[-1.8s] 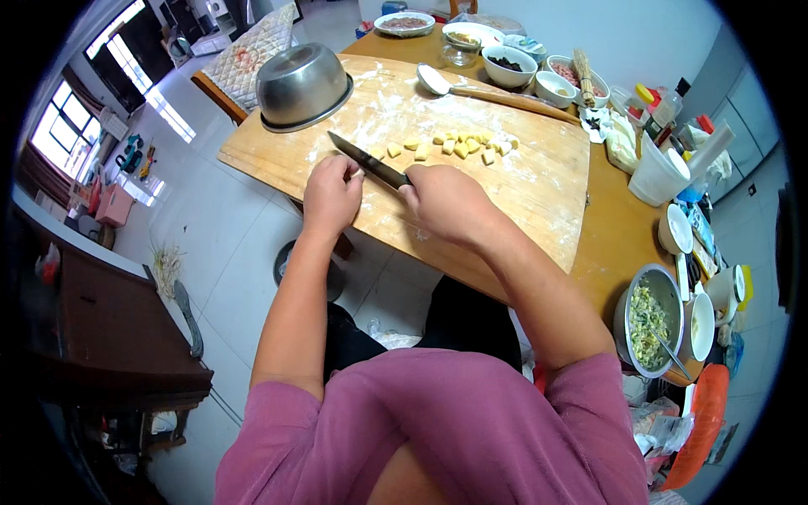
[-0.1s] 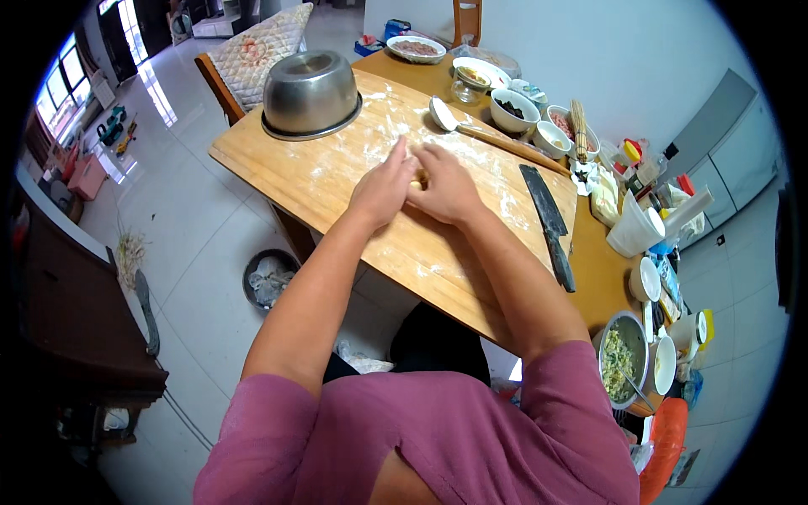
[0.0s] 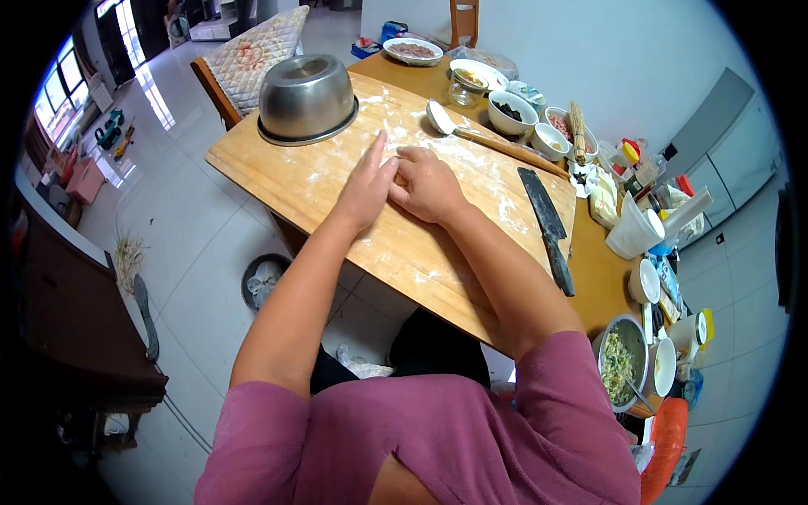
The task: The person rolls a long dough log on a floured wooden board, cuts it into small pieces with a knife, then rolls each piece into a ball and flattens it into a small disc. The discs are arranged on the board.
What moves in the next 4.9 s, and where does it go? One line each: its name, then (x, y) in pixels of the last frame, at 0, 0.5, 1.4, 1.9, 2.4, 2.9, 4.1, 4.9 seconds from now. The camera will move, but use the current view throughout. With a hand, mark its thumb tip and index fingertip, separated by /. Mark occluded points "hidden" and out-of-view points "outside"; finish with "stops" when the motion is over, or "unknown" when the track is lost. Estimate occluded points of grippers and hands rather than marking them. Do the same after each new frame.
pile of small dough pieces: (418, 185) (417, 182) (417, 182) (406, 192) (432, 184) (440, 181) (396, 183) (412, 184)
left hand: (391, 159)/(383, 136) (386, 162)/(377, 141) (368, 146)/(369, 132) (351, 143)/(348, 122) (348, 140)/(354, 127) (354, 140)/(359, 132) (345, 139)/(351, 128) (365, 144)/(371, 133)
right hand: (387, 186)/(393, 165) (453, 114)/(451, 98) (440, 143)/(430, 136) (392, 174)/(395, 161) (416, 203)/(418, 169) (448, 187)/(446, 159) (386, 175)/(390, 148) (448, 139)/(443, 144)

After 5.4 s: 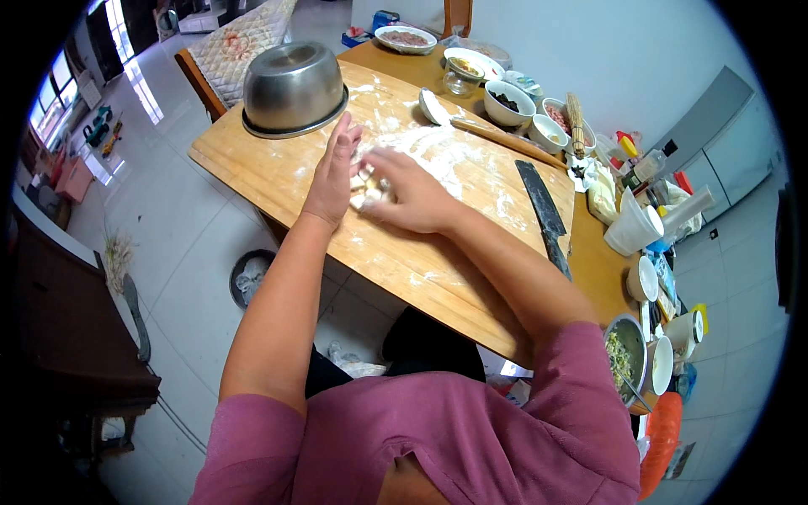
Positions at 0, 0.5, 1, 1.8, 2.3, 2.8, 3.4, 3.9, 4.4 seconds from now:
pile of small dough pieces: (367, 184) (389, 164) (384, 167) (363, 179) (408, 166) (381, 160) stops
small dough piece: hidden hidden hidden hidden hidden (403, 186) (397, 183) (465, 215) (465, 222)
left hand: (338, 129)/(347, 117) (320, 126)/(337, 118) (327, 129)/(336, 118) (319, 131)/(330, 121) (342, 130)/(345, 122) (335, 144)/(317, 123) (334, 147)/(323, 157) stops
right hand: (368, 204)/(368, 156) (402, 197)/(405, 155) (400, 158)/(396, 138) (355, 208)/(356, 148) (416, 172)/(427, 137) (446, 160)/(456, 164) (389, 195)/(398, 179) (463, 227)/(468, 208) (453, 228)/(467, 198)

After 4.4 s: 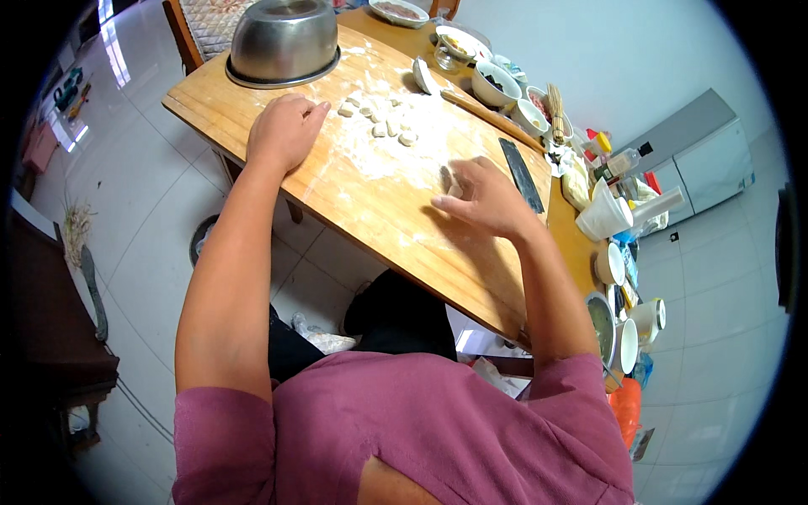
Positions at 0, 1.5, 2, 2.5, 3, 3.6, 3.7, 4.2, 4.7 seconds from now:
small dough piece: (453, 187) (453, 187) (453, 187) (453, 187) (452, 191) hidden hidden hidden (482, 151)
small dough piece: hidden hidden hidden hidden hidden (413, 132) (419, 142) (450, 185) hidden
right hand: (438, 195)/(452, 167) (447, 131)/(458, 112) (437, 127)/(445, 101) (448, 117)/(443, 107) (457, 202)/(452, 185) (410, 141)/(410, 121) (419, 151)/(423, 134) (452, 199)/(449, 183) (394, 213)/(411, 153)

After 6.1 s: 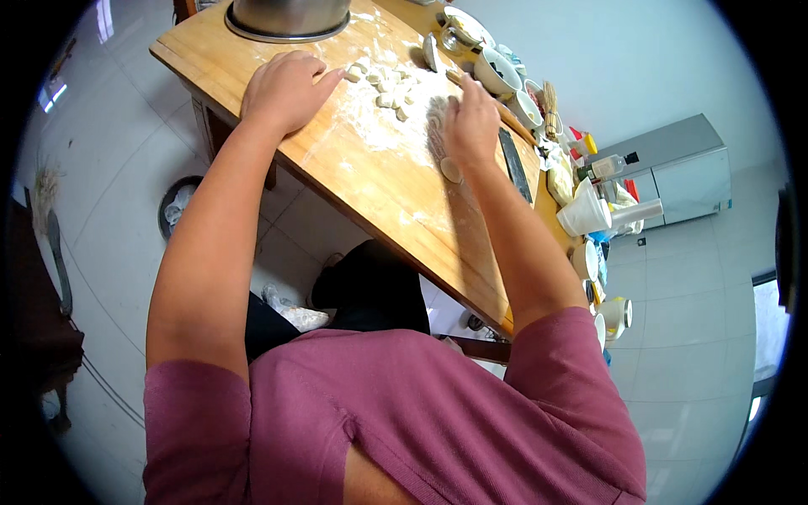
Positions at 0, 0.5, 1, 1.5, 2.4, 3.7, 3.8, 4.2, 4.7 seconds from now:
small dough piece: (451, 169) (452, 175) hidden hidden (478, 128) stops
small dough piece: hidden hidden hidden hidden (421, 139) (445, 171) stops
right hand: (451, 98)/(465, 77) (446, 102)/(453, 89) (424, 191)/(438, 147) (439, 117)/(460, 97) (428, 142)/(421, 135) (438, 178)/(449, 167) (424, 169)/(447, 130) (381, 189)/(421, 125) (461, 102)/(475, 87)

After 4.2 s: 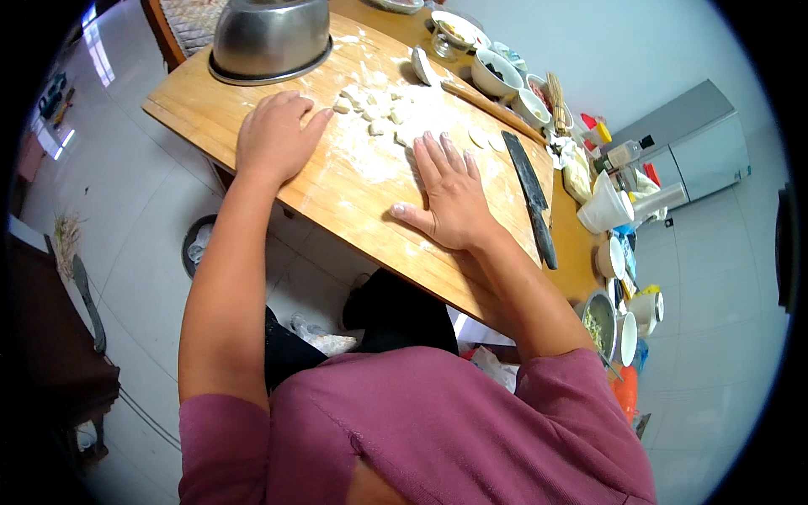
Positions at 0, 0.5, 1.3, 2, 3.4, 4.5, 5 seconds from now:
small dough piece: (451, 182) (450, 180) (441, 181) (466, 119) stops
small dough piece: hidden hidden (397, 131) (397, 131) (422, 158) (429, 172) hidden
right hand: (388, 213)/(419, 141) (456, 110)/(468, 92) (441, 120)/(444, 99) (462, 124)/(458, 114) (429, 161)/(427, 158) (431, 181)/(431, 172) (384, 194)/(403, 133)

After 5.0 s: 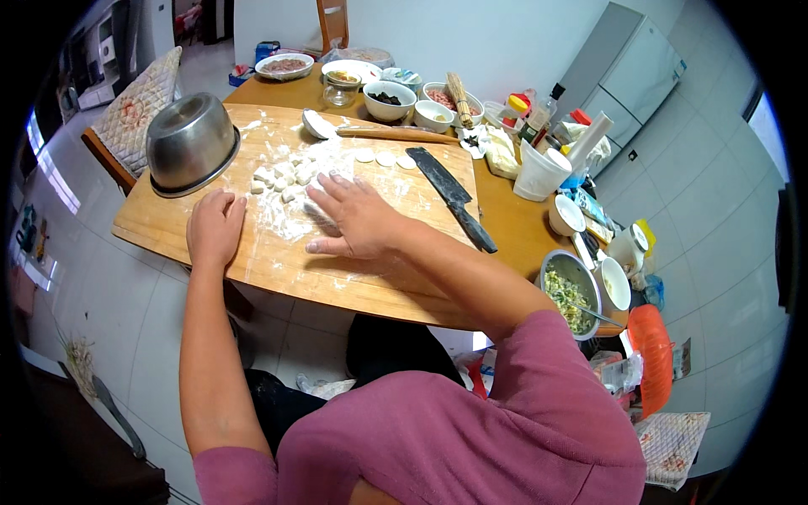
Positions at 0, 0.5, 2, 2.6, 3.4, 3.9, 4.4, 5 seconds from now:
small dough piece: hidden hidden hidden (383, 192) (399, 181) stops
small dough piece: hidden hidden hidden hidden (344, 221) (363, 221) (352, 225) (359, 227)
right hand: (312, 250)/(314, 193) (320, 210)/(327, 180) (319, 173)/(330, 144) (383, 201)/(379, 196) (354, 218)/(342, 214) (364, 227)/(367, 221) (359, 235)/(351, 227) (310, 264)/(313, 202)

